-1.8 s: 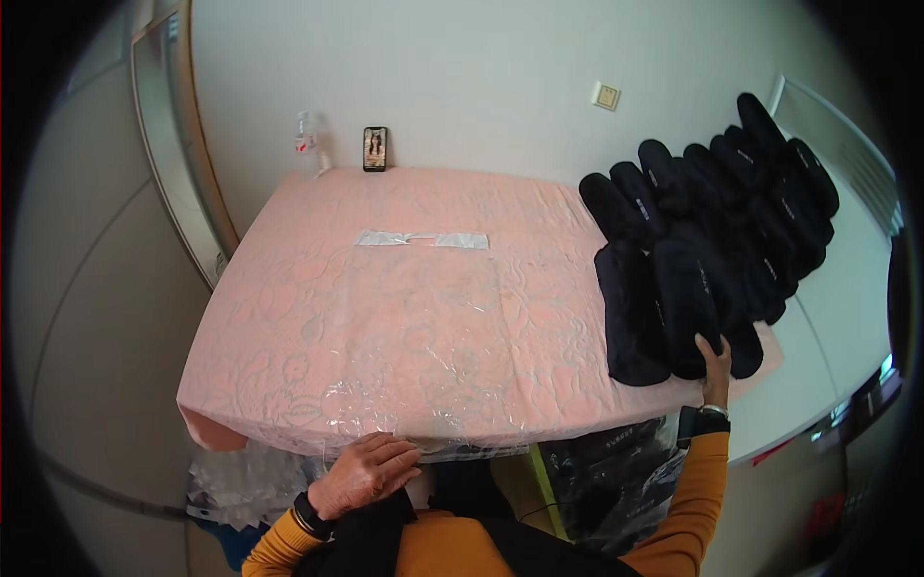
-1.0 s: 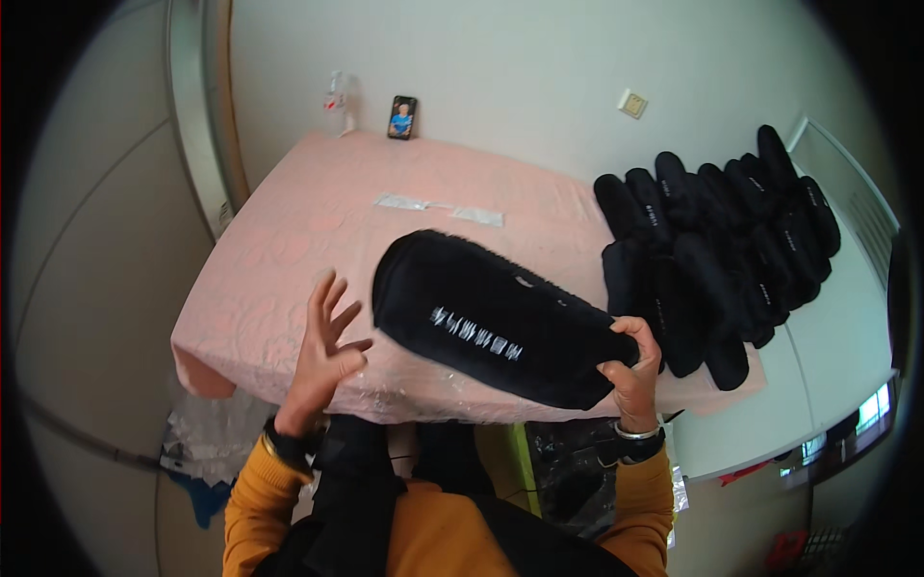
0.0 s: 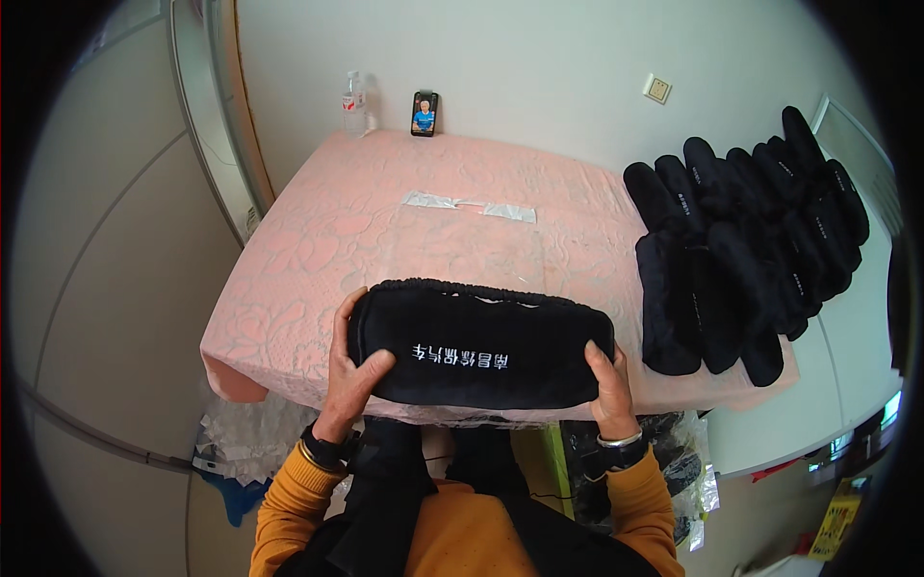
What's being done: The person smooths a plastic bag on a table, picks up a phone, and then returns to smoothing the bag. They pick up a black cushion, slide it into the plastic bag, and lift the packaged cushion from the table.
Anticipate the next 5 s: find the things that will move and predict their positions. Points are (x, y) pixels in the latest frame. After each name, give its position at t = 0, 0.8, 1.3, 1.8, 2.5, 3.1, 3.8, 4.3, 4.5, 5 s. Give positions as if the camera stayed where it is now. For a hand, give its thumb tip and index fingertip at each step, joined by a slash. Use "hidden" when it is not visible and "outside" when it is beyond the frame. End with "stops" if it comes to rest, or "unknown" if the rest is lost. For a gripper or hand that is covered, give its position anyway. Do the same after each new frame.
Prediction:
black cushion with white lettering: (481, 345) (500, 339) (507, 326) (503, 335) (474, 352) (498, 345) (478, 357) (485, 334) (474, 343) (479, 350)
left hand: (389, 352)/(366, 295) (414, 349)/(413, 311) (447, 379)/(416, 289) (420, 341)/(410, 304) (400, 385)/(371, 333) (377, 365)/(387, 318) (376, 399)/(371, 310) (351, 361)/(375, 324) (379, 353)/(375, 304) (414, 383)/(383, 307)
right hand: (587, 343)/(575, 321) (612, 315)/(591, 304) (598, 312)/(588, 292) (601, 334)/(593, 303) (581, 342)/(567, 301) (618, 350)/(599, 313) (611, 342)/(571, 316) (600, 345)/(600, 289) (573, 359)/(574, 300) (578, 331)/(566, 311)

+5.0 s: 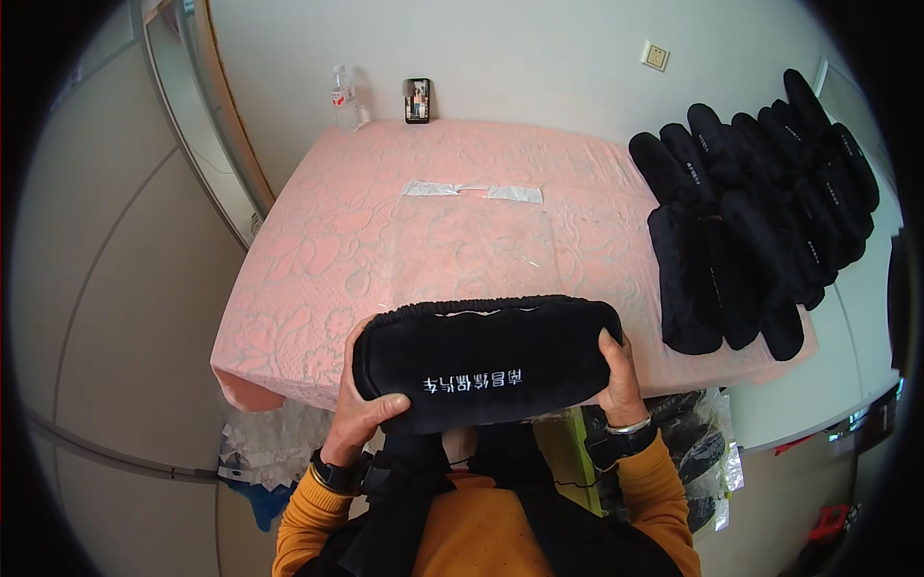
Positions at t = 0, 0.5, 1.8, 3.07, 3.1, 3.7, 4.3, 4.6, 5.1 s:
black cushion with white lettering: (487, 361) (485, 359) (472, 371) (474, 299) (473, 298) (487, 323) (362, 250) (309, 276) (396, 402)
clear plastic bag with white handle strip: (474, 283) (474, 283) (474, 283) (474, 283) (474, 283) (474, 283) (474, 283) (454, 299) (471, 280)
left hand: (415, 406)/(378, 319) (416, 386)/(377, 321) (392, 391)/(365, 334) (462, 345)/(438, 266) (460, 343)/(436, 265) (421, 378)/(430, 287) (325, 343)/(308, 297) (268, 400)/(273, 367) (303, 475)/(309, 418)
right hand: (597, 331)/(582, 306) (600, 315)/(584, 301) (490, 386)/(500, 323) (499, 326)/(506, 262) (502, 325)/(509, 260) (551, 328)/(566, 274) (516, 367)/(515, 326) (502, 362)/(498, 343) (485, 336)/(478, 321)

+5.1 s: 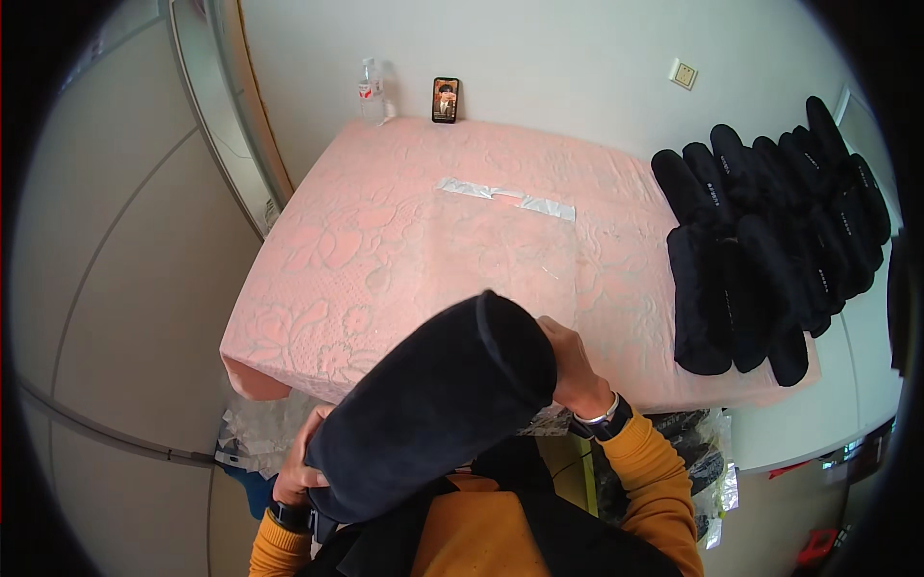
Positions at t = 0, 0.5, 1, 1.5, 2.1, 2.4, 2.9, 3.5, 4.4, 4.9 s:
black cushion with white lettering: (430, 407) (401, 418) (462, 395) (471, 366) (507, 365) (534, 350) (570, 293) (554, 311) (511, 337) (517, 319)
clear plastic bag with white handle strip: (498, 286) (504, 300) (505, 310) (502, 297) (516, 303) (517, 316) (528, 313) (519, 325) (484, 342) (489, 322)
left hand: (331, 478)/(337, 418) (336, 478)/(317, 439) (376, 419)/(364, 410) (425, 461)/(405, 400) (450, 451)/(438, 397) (474, 431)/(462, 371) (521, 352)/(512, 286) (509, 382)/(511, 311) (428, 384)/(443, 305) (355, 362)/(346, 311)
right hand: (521, 345)/(516, 329) (509, 337)/(499, 321) (523, 379)/(516, 354) (540, 412)/(572, 365) (556, 412)/(574, 373) (569, 417)/(561, 394) (574, 436)/(561, 436) (599, 360)/(611, 298) (521, 375)/(504, 290) (508, 346)/(522, 270)

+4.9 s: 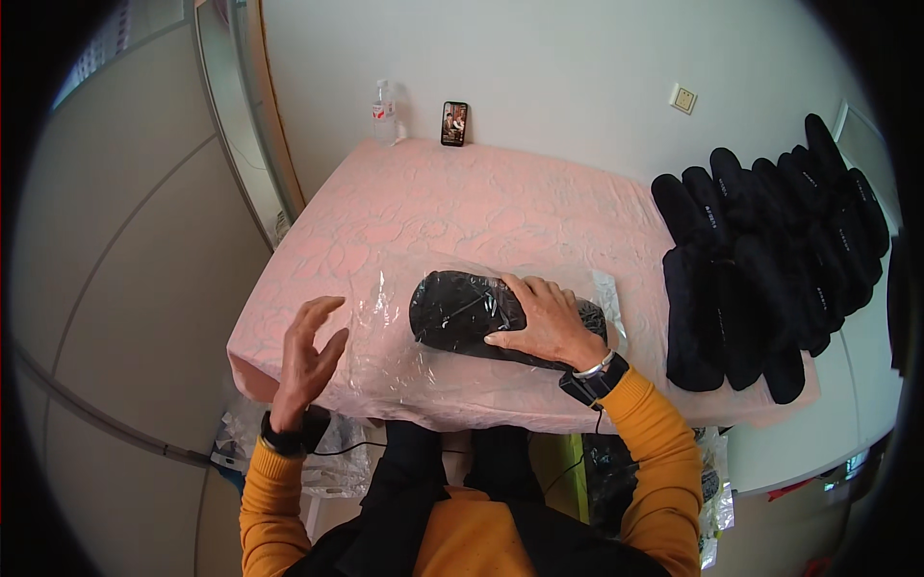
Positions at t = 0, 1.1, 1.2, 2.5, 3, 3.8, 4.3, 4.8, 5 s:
black cushion with white lettering: (502, 319) (497, 317) (497, 318) (507, 310) (567, 341) (692, 480) (667, 467) stops
clear plastic bag with white handle strip: (484, 332) (487, 329) (487, 328) (532, 337) (581, 365) (697, 486) (666, 472) stops
left hand: (356, 347)/(351, 300) (448, 325)/(464, 245) (445, 322)/(463, 243) (496, 335)/(516, 275) (569, 392)/(568, 339) (698, 483)/(723, 471) (638, 416)/(654, 391) (500, 418)/(512, 394) (313, 380)/(309, 368)
right hand: (493, 343)/(509, 276) (553, 345)/(549, 265) (551, 344)/(547, 265) (621, 380)/(635, 348) (673, 419)/(678, 382) (749, 465)/(755, 473) (729, 454)/(753, 460) (620, 400)/(634, 376) (486, 400)/(487, 375)

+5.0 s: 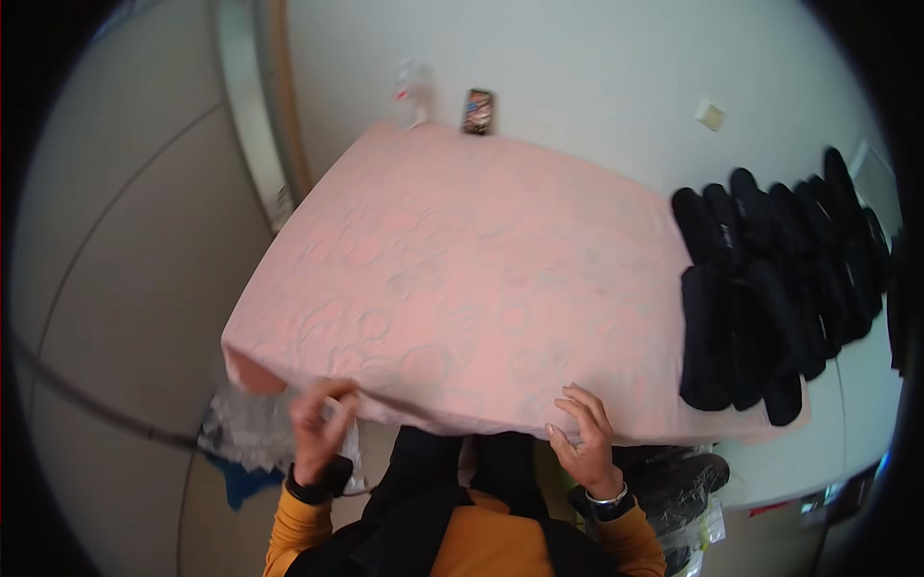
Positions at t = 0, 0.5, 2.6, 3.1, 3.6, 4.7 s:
clear plastic bag with white handle strip: hidden hidden (275, 329) (243, 350) (227, 340) (490, 270)
left hand: (353, 400)/(350, 385) (253, 451)/(252, 452) (299, 343)/(295, 342) (280, 387)/(282, 384) (210, 376)/(209, 373) (592, 402)/(594, 365)
right hand: (555, 428)/(560, 402) (360, 423)/(339, 383) (377, 362)/(394, 342) (343, 335)/(341, 309) (371, 357)/(362, 311) (599, 382)/(605, 342)

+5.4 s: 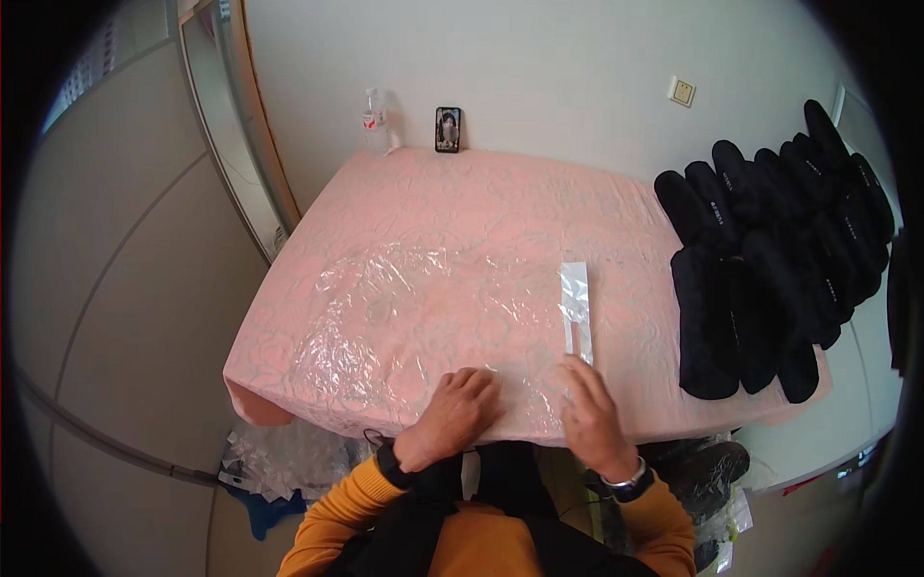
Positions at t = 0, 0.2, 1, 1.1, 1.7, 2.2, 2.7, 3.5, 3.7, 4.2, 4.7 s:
clear plastic bag with white handle strip: (448, 335) (433, 340) (436, 347) (436, 347) (451, 352) (446, 359) (466, 347) stops
left hand: (495, 415)/(496, 383) (526, 417)/(524, 377) (346, 388)/(318, 347) (364, 398)/(334, 349) (453, 417)/(436, 362) (335, 383)/(305, 332) (540, 405)/(534, 342) (412, 295)/(392, 257) (460, 296)/(445, 252) (521, 301)/(512, 262) (434, 245)/(431, 225)
right hand: (570, 396)/(569, 354) (519, 410)/(525, 366) (523, 433)/(539, 379) (539, 436)/(553, 383) (545, 438)/(561, 382) (571, 423)/(581, 370) (560, 373)/(565, 319) (561, 341)/(564, 298) (563, 322)/(566, 282) (554, 323)/(561, 279) (577, 291)/(576, 255)

